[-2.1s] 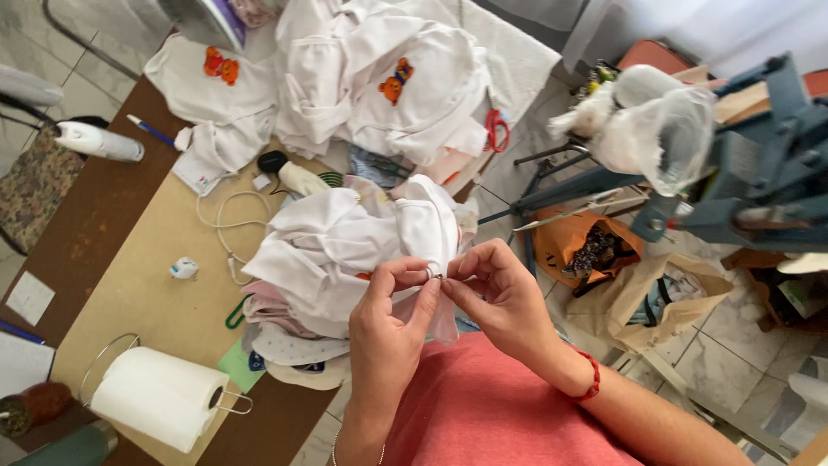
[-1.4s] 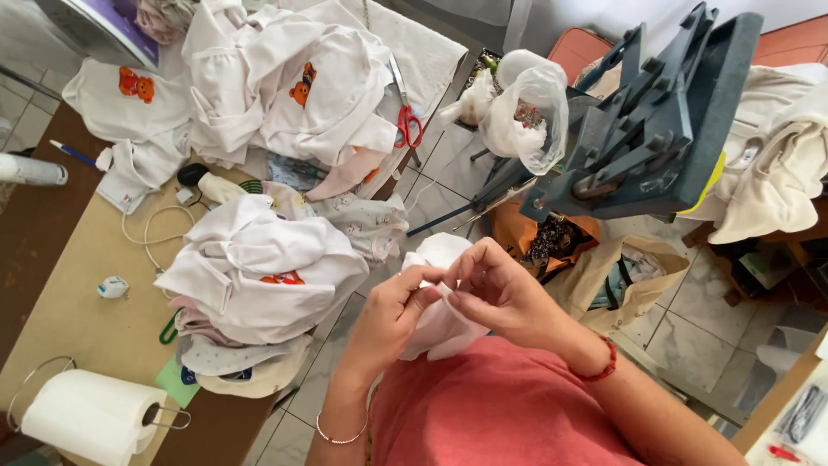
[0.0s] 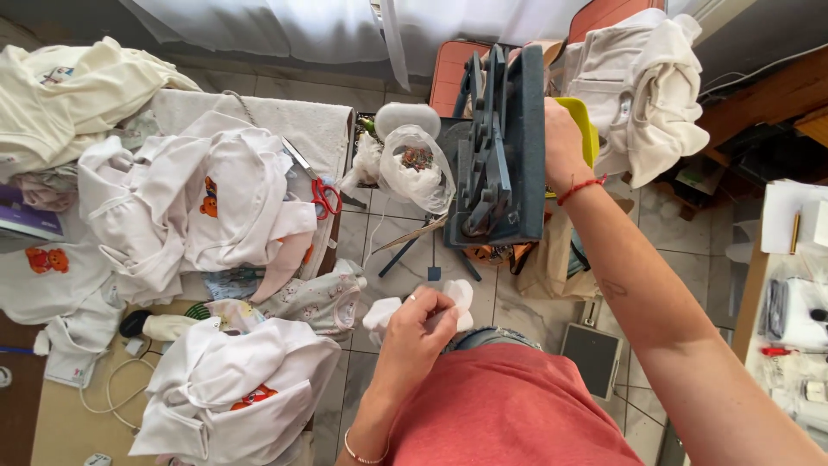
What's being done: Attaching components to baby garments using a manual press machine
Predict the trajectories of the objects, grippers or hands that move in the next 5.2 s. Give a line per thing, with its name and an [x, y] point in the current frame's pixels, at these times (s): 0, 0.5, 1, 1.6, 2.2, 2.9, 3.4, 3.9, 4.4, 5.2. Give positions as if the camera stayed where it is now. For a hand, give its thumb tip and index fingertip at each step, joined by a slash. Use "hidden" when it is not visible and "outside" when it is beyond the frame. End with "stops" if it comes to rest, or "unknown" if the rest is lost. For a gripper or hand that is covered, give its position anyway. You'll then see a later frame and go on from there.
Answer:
white baby bib with bear patch: [420, 308] [423, 302] [418, 298] [424, 292] [425, 306] [417, 295] [417, 304] [436, 265] [424, 241] [379, 245]
left hand: [451, 312]/[448, 324] [448, 311]/[450, 313] [451, 307]/[452, 311] [456, 309]/[457, 311] [462, 312]/[459, 314] [456, 304]/[456, 307] [455, 305]/[455, 306] [451, 249]/[450, 249] [444, 233]/[443, 238] [436, 236]/[440, 237]
right hand: [529, 117]/[532, 132] [524, 148]/[540, 159] [475, 242]/[469, 232] [552, 171]/[553, 173] [546, 174]/[551, 174] [482, 229]/[476, 225] [454, 235]/[459, 231] [468, 242]/[460, 230] [487, 230]/[471, 223] [464, 231]/[464, 221]

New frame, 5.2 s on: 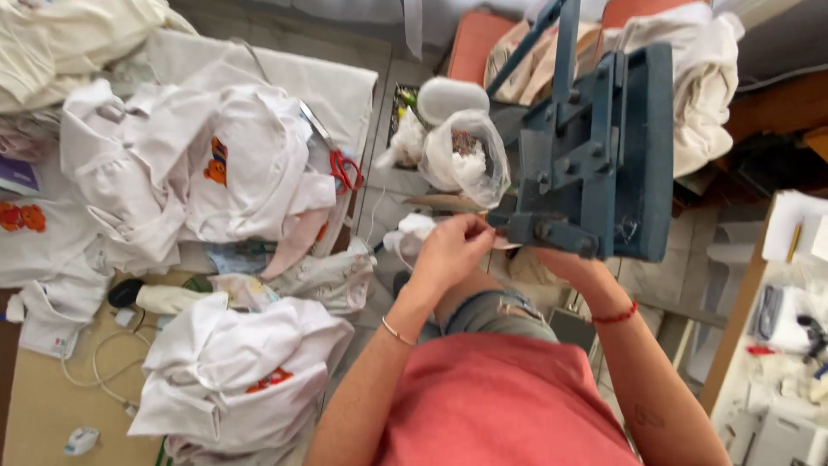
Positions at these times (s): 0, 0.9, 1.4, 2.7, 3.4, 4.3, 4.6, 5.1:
white baby bib with bear patch: [424, 236] [486, 364] outside [173, 453] outside outside [156, 450] [121, 463]
left hand: [493, 232]/[492, 233] [432, 334]/[423, 315] outside [129, 432]/[141, 422] [108, 460]/[118, 449] [120, 463]/[129, 456] [123, 451]/[151, 458] outside
right hand: [516, 227]/[517, 216] [501, 359]/[507, 354] [526, 350]/[530, 351] outside outside/[119, 458] [165, 449]/[160, 451] outside [180, 391]/[148, 360]

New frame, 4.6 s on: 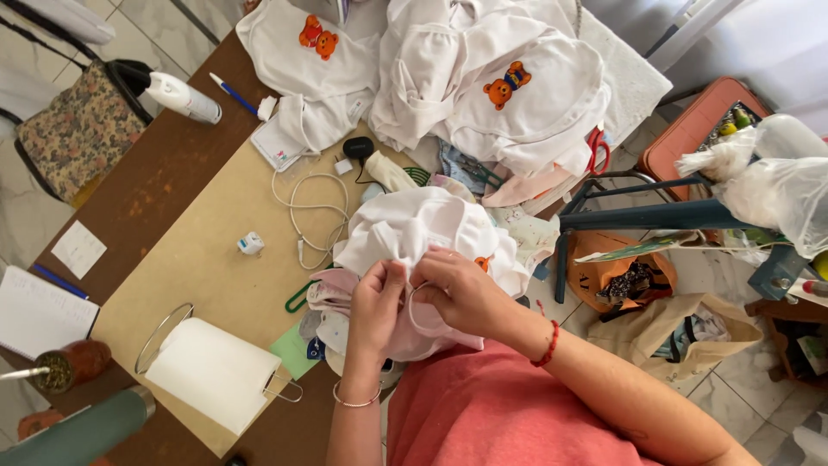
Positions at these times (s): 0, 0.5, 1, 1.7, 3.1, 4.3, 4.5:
white baby bib with bear patch: [427, 278] [439, 269] [444, 282] [449, 270] outside outside outside
left hand: [399, 262]/[406, 282] [402, 286]/[397, 241] [365, 363]/[388, 331] [390, 244]/[379, 239] outside outside outside
right hand: [411, 290]/[419, 292] [489, 242]/[470, 202] [539, 334]/[531, 341] [499, 227]/[507, 222] outside outside outside

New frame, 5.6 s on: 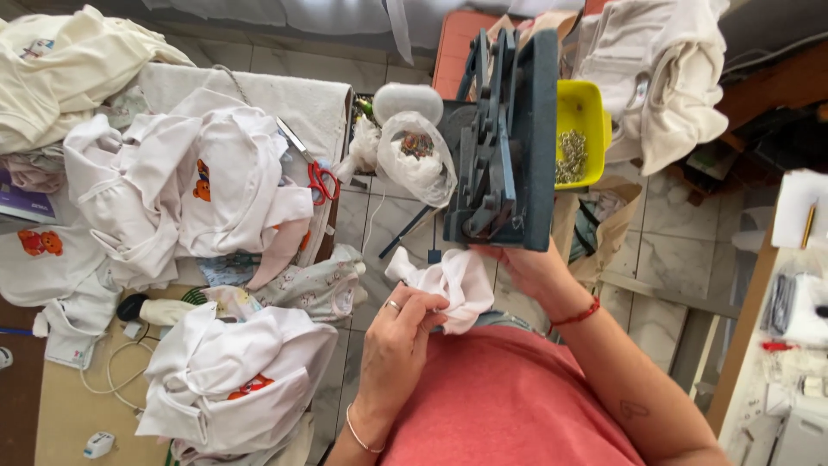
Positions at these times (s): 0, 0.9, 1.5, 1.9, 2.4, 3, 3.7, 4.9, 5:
white baby bib with bear patch: [453, 285] [453, 290] [441, 286] [440, 290] [439, 291] [438, 294] [456, 314] [460, 324] [453, 322]
left hand: [436, 308]/[444, 306] [440, 312]/[446, 307] [426, 310]/[435, 303] [424, 313]/[434, 306] [421, 314]/[433, 307] [420, 318]/[428, 314] [427, 321]/[431, 316] [464, 367]/[459, 366] [485, 363]/[468, 360]
right hand: [485, 220]/[486, 211] [551, 155]/[555, 160] [508, 204]/[512, 196] [460, 229]/[463, 201] [452, 227]/[454, 209] [489, 259]/[480, 256] [538, 312]/[543, 312] [520, 322]/[514, 315] [509, 329]/[503, 318]

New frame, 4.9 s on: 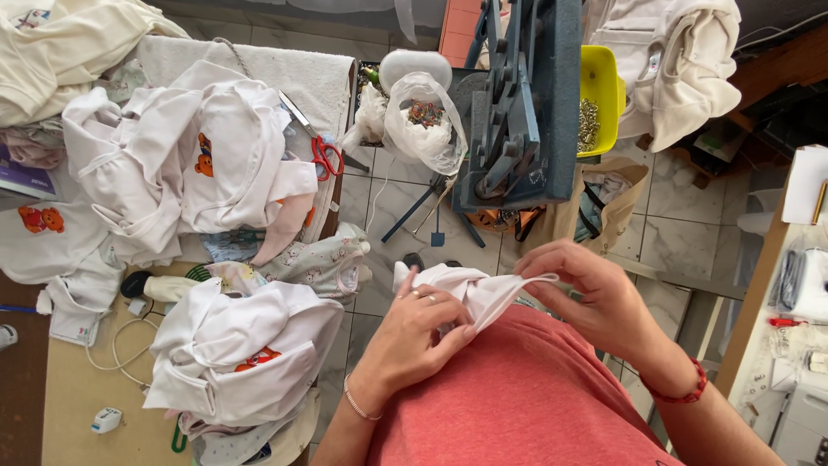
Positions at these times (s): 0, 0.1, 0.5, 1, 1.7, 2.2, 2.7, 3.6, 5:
white baby bib with bear patch: [468, 290] [462, 288] [459, 283] [460, 282] [439, 278] [470, 254] [452, 244] [465, 223] [431, 219]
left hand: [472, 334]/[467, 334] [494, 328]/[476, 326] [507, 328]/[496, 304] [494, 312]/[493, 303] [494, 302]/[490, 300] [501, 303]/[480, 278] [502, 281]/[483, 273] [455, 202]/[456, 208] [448, 194]/[448, 201]
right hand: [531, 285]/[524, 279] [519, 294]/[513, 283] [522, 300]/[519, 285] [517, 298]/[515, 294] [527, 288]/[512, 289] [504, 297]/[511, 293] [504, 275]/[491, 276] [486, 202]/[483, 195] [465, 217]/[467, 211]

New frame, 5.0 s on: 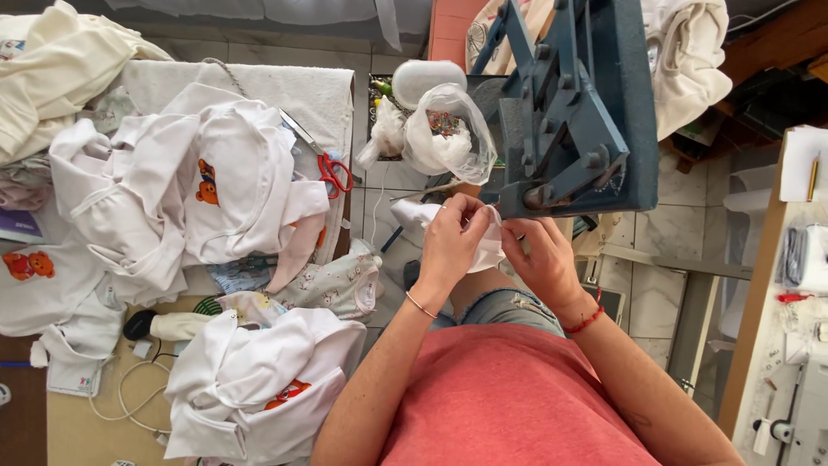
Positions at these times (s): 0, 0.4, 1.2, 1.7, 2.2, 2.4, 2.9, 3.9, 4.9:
white baby bib with bear patch: [468, 236] [474, 239] [481, 243] [480, 238] [487, 271] [515, 312] [542, 337] [494, 255] [489, 254]
left hand: [487, 210]/[485, 216] [487, 212]/[485, 215] [489, 212]/[486, 217] [488, 215]/[485, 219] [498, 280]/[495, 278] [579, 420]/[593, 430] [590, 413]/[590, 410] [499, 259]/[496, 260] [505, 257]/[502, 258]
right hand: [502, 231]/[505, 225] [507, 232]/[509, 226] [507, 235]/[509, 230] [511, 233]/[514, 225] [534, 272]/[530, 271] [637, 419]/[624, 419] [659, 404]/[635, 408] [525, 243]/[524, 235] [518, 245]/[518, 239]

